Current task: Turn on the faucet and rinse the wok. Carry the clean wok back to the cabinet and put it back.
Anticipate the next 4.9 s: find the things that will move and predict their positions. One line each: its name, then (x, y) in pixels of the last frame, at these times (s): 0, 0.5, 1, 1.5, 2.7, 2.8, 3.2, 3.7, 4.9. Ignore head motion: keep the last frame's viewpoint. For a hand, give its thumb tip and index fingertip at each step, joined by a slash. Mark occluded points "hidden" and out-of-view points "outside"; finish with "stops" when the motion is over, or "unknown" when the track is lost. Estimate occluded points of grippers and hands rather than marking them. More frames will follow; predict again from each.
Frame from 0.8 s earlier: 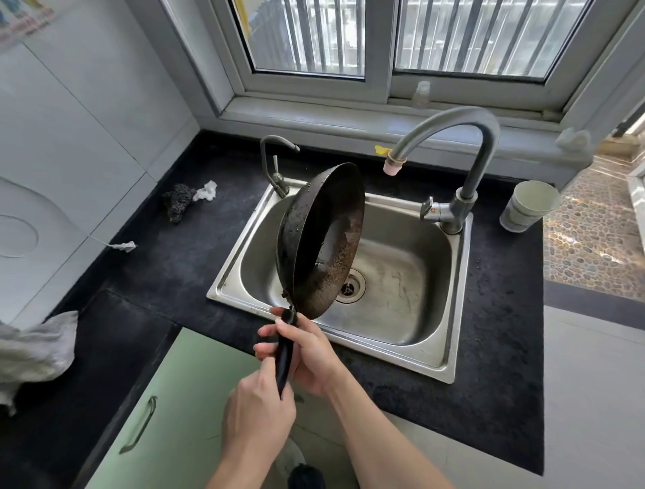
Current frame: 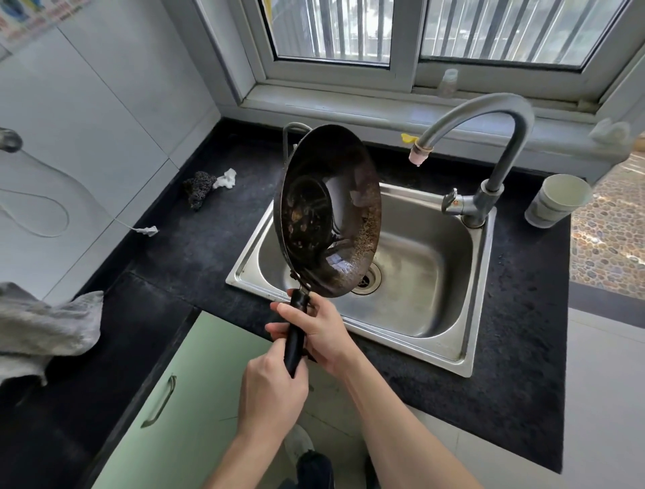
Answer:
dark wok with black handle: (328, 212) (336, 214) (348, 215) (348, 220) (285, 238) (275, 243) (243, 266) (175, 331) hidden
left hand: (303, 358)/(297, 354) (305, 363)/(297, 361) (304, 366)/(296, 357) (306, 366)/(299, 360) (277, 389)/(269, 413) (271, 397)/(264, 419) (251, 429)/(247, 447) outside unknown
right hand: (277, 309)/(286, 300) (283, 307)/(288, 302) (290, 305)/(292, 293) (290, 311)/(292, 301) (259, 335)/(267, 326) (253, 343)/(261, 334) (228, 372)/(239, 362) (209, 467)/(218, 450) unknown

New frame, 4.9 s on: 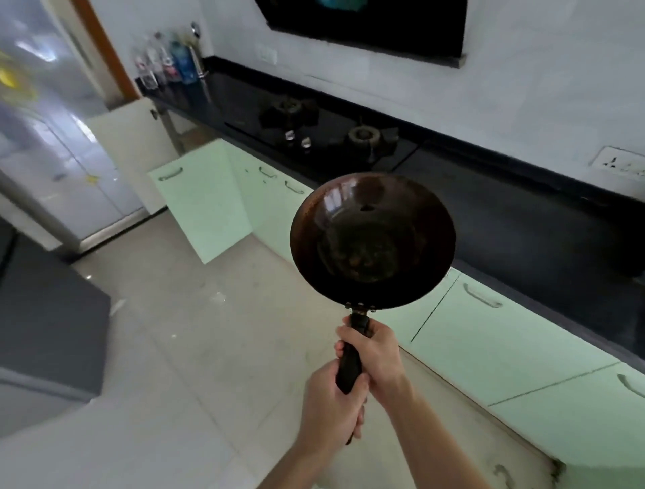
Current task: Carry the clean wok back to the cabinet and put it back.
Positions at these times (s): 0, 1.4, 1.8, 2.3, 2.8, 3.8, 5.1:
dark wok with black handle: (372, 241) (102, 142) (63, 128) (43, 106) (76, 84) (166, 62) (207, 66)
left hand: (361, 379)/(360, 390) (136, 210)/(139, 216) (88, 187)/(86, 186) (51, 158)/(52, 162) (72, 127)/(73, 128) (138, 92)/(136, 94) (186, 93)/(184, 94)
right hand: (335, 335)/(341, 330) (111, 203)/(116, 201) (67, 182)/(73, 183) (37, 153)/(43, 153) (64, 122)/(70, 122) (144, 89)/(149, 91) (190, 91)/(194, 94)

